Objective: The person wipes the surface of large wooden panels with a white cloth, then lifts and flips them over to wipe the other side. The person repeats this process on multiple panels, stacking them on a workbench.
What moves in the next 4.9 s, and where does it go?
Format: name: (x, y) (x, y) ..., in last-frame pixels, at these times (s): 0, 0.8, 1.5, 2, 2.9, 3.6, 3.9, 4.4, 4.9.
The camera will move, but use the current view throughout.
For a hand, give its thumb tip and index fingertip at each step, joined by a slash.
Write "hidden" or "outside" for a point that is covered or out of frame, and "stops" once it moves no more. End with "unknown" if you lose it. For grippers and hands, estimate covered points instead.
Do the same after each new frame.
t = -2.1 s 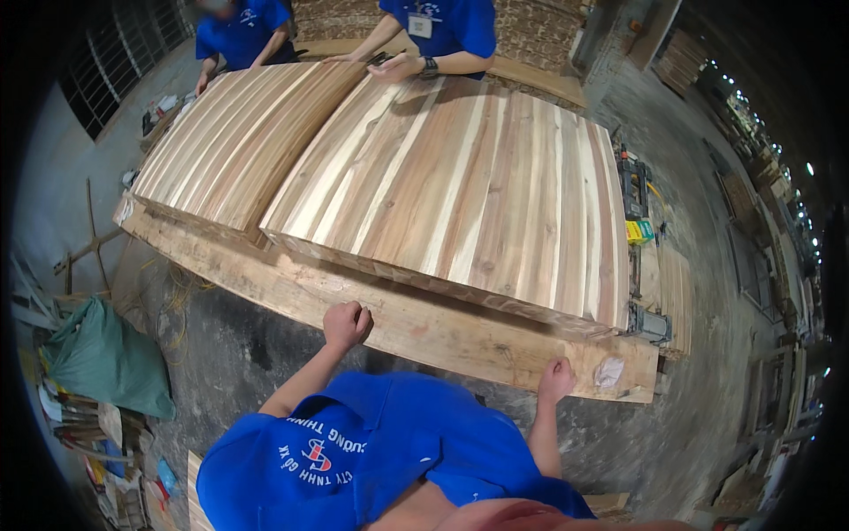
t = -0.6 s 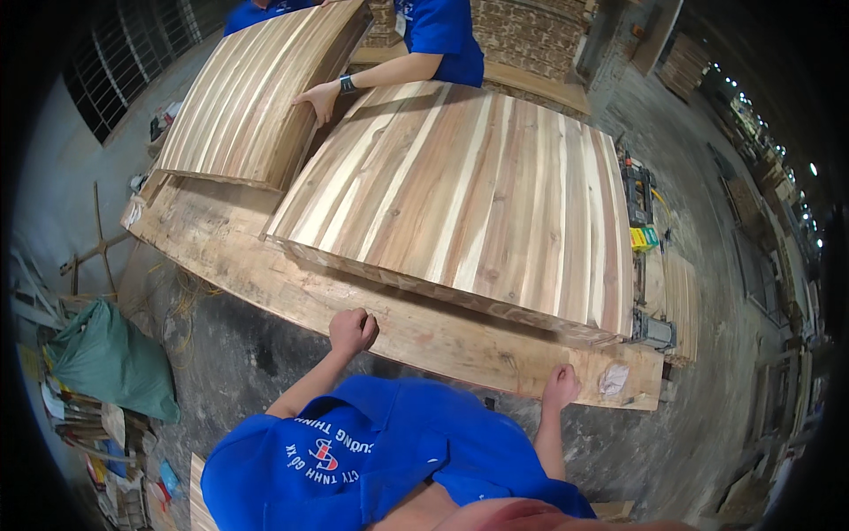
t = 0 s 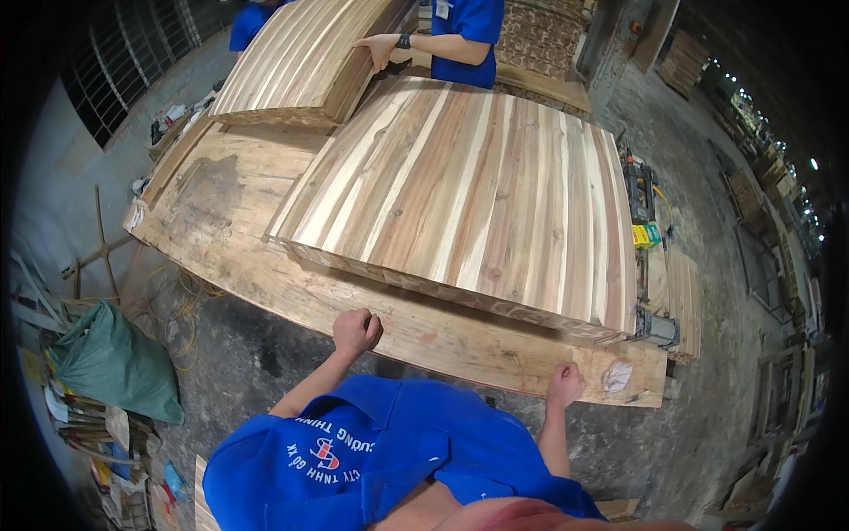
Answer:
left hand: (377, 315)/(369, 322) (377, 314)/(367, 322) (376, 314)/(367, 322) (376, 314)/(367, 322) (377, 314)/(368, 322) (376, 314)/(367, 322) (377, 314)/(367, 322) (371, 330)/(363, 333) (321, 331)/(315, 333)

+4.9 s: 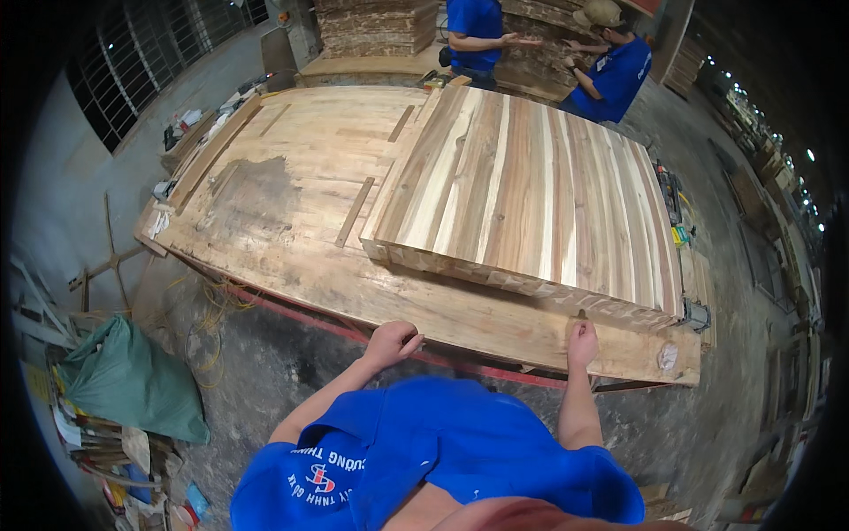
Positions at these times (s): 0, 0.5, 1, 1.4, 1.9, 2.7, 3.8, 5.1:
large striped wooden panel: (537, 186) (535, 193) (531, 192) (532, 197) (538, 190) (509, 115) (313, 111) (294, 68)
left hand: (422, 337)/(414, 340) (456, 302)/(453, 292) (512, 296)/(542, 274) (531, 285)/(554, 271) (534, 281)/(550, 266) (466, 203)/(484, 178) (213, 114)/(215, 90) (203, 116)/(195, 96)
right hand: (578, 322)/(578, 325) (584, 313)/(563, 310) (581, 317)/(555, 301) (595, 310)/(570, 297) (615, 302)/(597, 288) (603, 212)/(606, 202) (263, 158)/(278, 116) (243, 159)/(263, 119)

